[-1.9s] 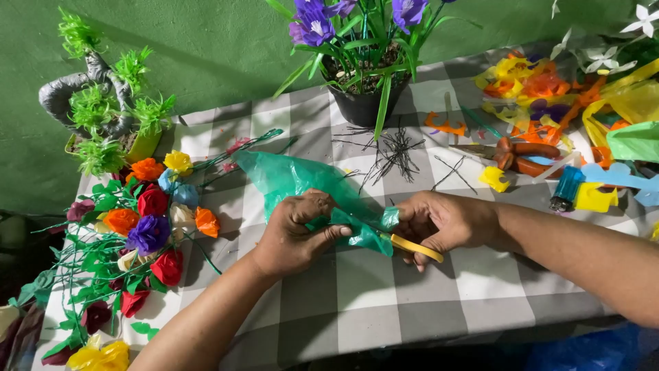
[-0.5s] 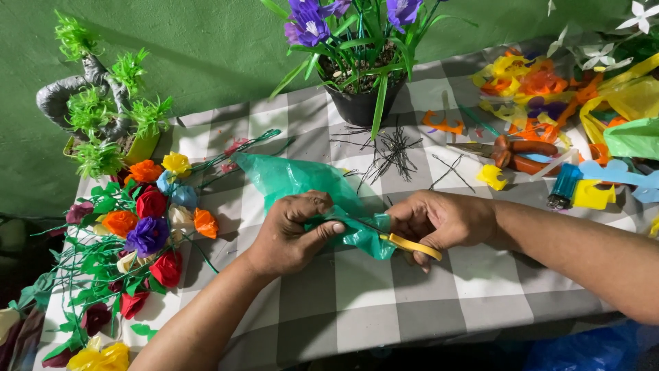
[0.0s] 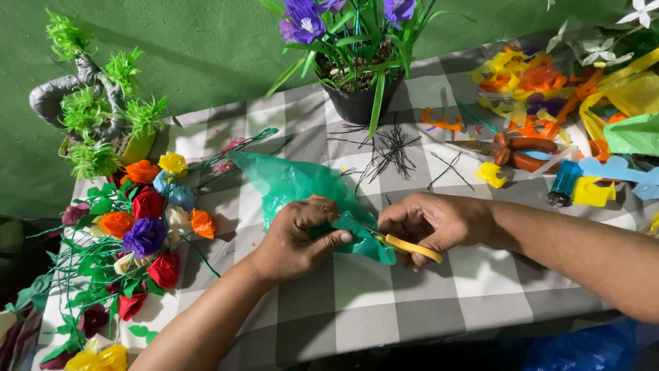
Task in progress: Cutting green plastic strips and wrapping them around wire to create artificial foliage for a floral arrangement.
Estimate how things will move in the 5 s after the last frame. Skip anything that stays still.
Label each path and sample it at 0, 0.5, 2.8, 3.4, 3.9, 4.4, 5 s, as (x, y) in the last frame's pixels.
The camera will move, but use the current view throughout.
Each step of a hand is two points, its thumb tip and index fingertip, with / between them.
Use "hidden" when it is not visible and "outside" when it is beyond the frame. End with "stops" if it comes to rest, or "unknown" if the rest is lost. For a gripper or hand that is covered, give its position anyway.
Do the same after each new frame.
yellow-handled scissors: (399, 243) (393, 243) (484, 130) stops
green plastic strip: (304, 190) (301, 191) (232, 150) (305, 267) (317, 274) stops
wide green plastic sheet: hidden hidden (476, 75) (431, 133) stops
thin black wire: hidden hidden (394, 219) (394, 219) (394, 219) (385, 220) (370, 187)
left hand: (351, 232)/(333, 240) (355, 236)/(342, 234) (130, 144)/(158, 136) (309, 256)/(286, 275) (337, 281)/(304, 287) (341, 280)/(313, 287) (341, 281)/(316, 291)
right hand: (414, 265)/(377, 250) (405, 267)/(383, 253) (583, 28)/(612, 5) (418, 214)/(411, 230) (409, 206)/(411, 215) (405, 200)/(400, 201) (407, 163)/(389, 166)

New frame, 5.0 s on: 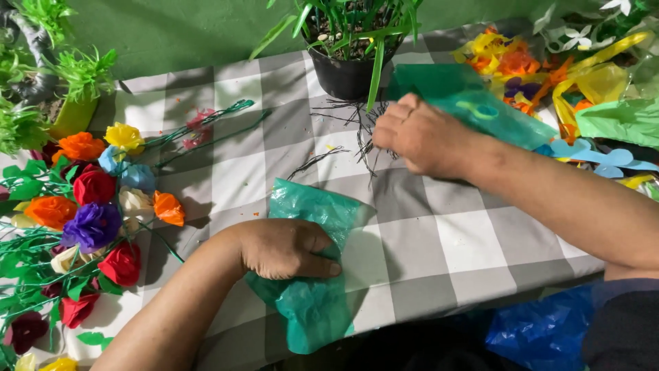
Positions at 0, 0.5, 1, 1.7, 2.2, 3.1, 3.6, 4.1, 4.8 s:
green plastic strip: (312, 263) (312, 262) (314, 262) (311, 175) (289, 150) (355, 155) (328, 148) (361, 116) (372, 135)
left hand: (338, 265)/(310, 276) (335, 265)/(309, 275) (339, 267)/(312, 278) (261, 147)/(277, 175) (199, 121)/(245, 111) (276, 151)/(257, 138) (251, 135)/(236, 131) (257, 140)/(247, 136) (240, 140)/(263, 151)
right hand: (400, 140)/(382, 143) (343, 138)/(337, 131) (440, 159)/(446, 142) (403, 135)/(413, 124) (323, 203)/(307, 180) (438, 143)/(422, 106) (421, 156)/(423, 146) (460, 104)/(463, 79) (511, 98)/(483, 105)

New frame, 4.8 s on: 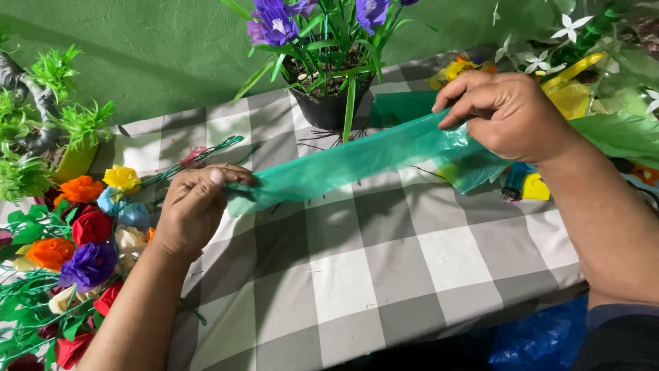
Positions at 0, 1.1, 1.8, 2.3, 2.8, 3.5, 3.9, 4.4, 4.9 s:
green plastic strip: (345, 163) (334, 160) (332, 159) (358, 175) (332, 212) (305, 209) (301, 201) (305, 206) (323, 218)
left hand: (222, 175)/(245, 183) (239, 181)/(222, 165) (237, 181)/(220, 166) (277, 200)/(270, 190) (300, 227)/(296, 209) (282, 202)/(269, 180) (252, 181)/(250, 167) (263, 198)/(260, 187) (280, 225)/(279, 219)
right hand: (471, 121)/(446, 129) (439, 141)/(441, 137) (435, 148)/(419, 113) (444, 149)/(435, 107) (325, 219)/(312, 198) (329, 197)/(343, 209) (330, 185)/(349, 199) (336, 186)/(359, 200) (340, 192)/(358, 202)

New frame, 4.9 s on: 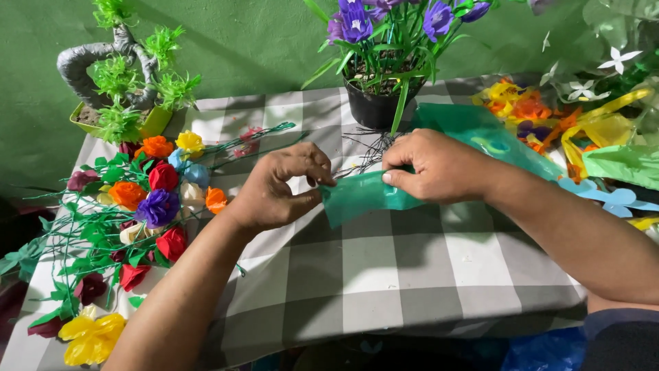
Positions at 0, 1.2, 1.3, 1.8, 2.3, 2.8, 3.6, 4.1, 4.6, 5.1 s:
green plastic strip: (369, 194) (303, 157) (304, 158) (289, 150) (286, 150) (291, 152) (306, 164) (295, 155) (309, 166) (353, 178)
left hand: (332, 193)/(333, 186) (349, 187)/(344, 204) (333, 183)/(334, 196) (313, 157)/(319, 174) (305, 159)/(311, 179) (302, 160)/(305, 183) (317, 154)/(314, 167) (286, 134)/(282, 135) (290, 146)/(289, 149) (343, 185)/(340, 188)
right hand: (386, 174)/(400, 186) (313, 139)/(316, 156) (313, 143)/(314, 143) (374, 194)/(385, 200) (376, 201)/(382, 205) (382, 200)/(386, 202) (379, 210)/(386, 209) (369, 213)/(368, 202) (378, 221)/(373, 212) (393, 198)/(385, 174)

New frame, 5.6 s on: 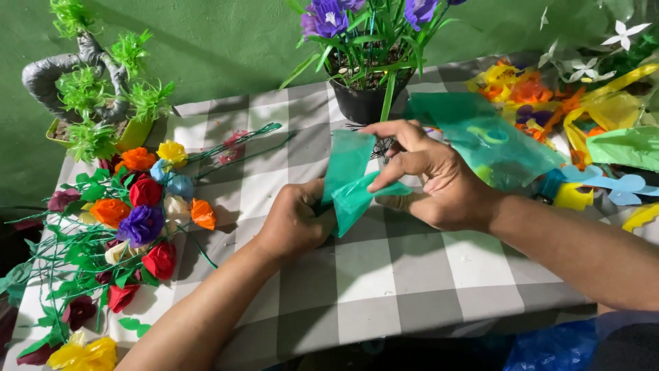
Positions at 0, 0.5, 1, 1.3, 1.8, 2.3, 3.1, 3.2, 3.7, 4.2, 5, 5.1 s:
green plastic strip: (352, 183) (357, 179) (360, 187) (365, 194) (376, 187) (378, 188) (380, 191) (383, 188) (382, 170) (376, 163) (346, 150) (345, 154)
left hand: (346, 209)/(341, 214) (346, 206)/(351, 202) (354, 210)/(351, 205) (360, 219)/(360, 205) (358, 228)/(339, 168) (348, 221)/(354, 207) (349, 226)/(350, 231) (356, 231)/(355, 236) (365, 227)/(342, 226) (347, 209)/(327, 215) (322, 186)/(285, 128) (316, 176)/(288, 133)
right hand: (369, 201)/(367, 192) (396, 176)/(399, 164) (369, 190)/(368, 182) (366, 190)/(370, 186) (388, 160)/(400, 156) (385, 158)/(398, 148) (389, 154)/(402, 144) (391, 154)/(404, 144) (404, 140)/(410, 130) (400, 142)/(407, 117) (379, 185)/(369, 161) (379, 190)/(370, 168)

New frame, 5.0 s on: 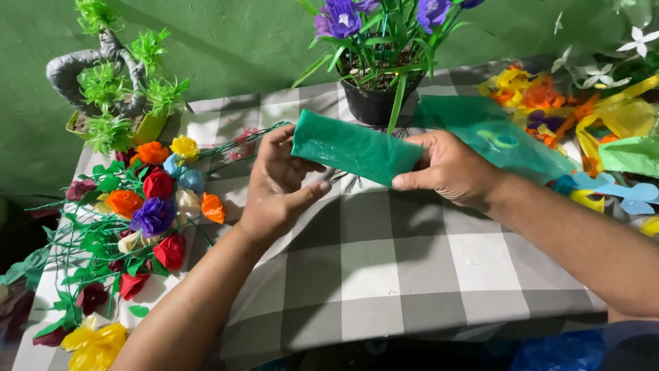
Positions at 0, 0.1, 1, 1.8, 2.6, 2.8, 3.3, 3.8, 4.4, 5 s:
green plastic strip: (356, 149) (355, 153) (348, 158) (361, 158) (355, 160) (356, 162) (355, 158) (354, 162) (363, 171) (370, 164)
left hand: (332, 183)/(298, 126) (326, 174)/(300, 130) (289, 154)/(282, 143) (313, 161)/(304, 152) (299, 163)/(299, 158) (300, 166)/(301, 162) (309, 164)/(303, 146) (306, 163)/(305, 155) (314, 171)/(318, 162) (329, 182)/(322, 177)
right hand: (387, 185)/(378, 161) (388, 189)/(379, 167) (377, 202)/(377, 188) (400, 186)/(393, 170) (412, 158)/(405, 150) (415, 160)/(403, 151) (408, 149)/(402, 142) (422, 167)/(400, 145) (404, 164)/(405, 157) (400, 149)/(401, 145)

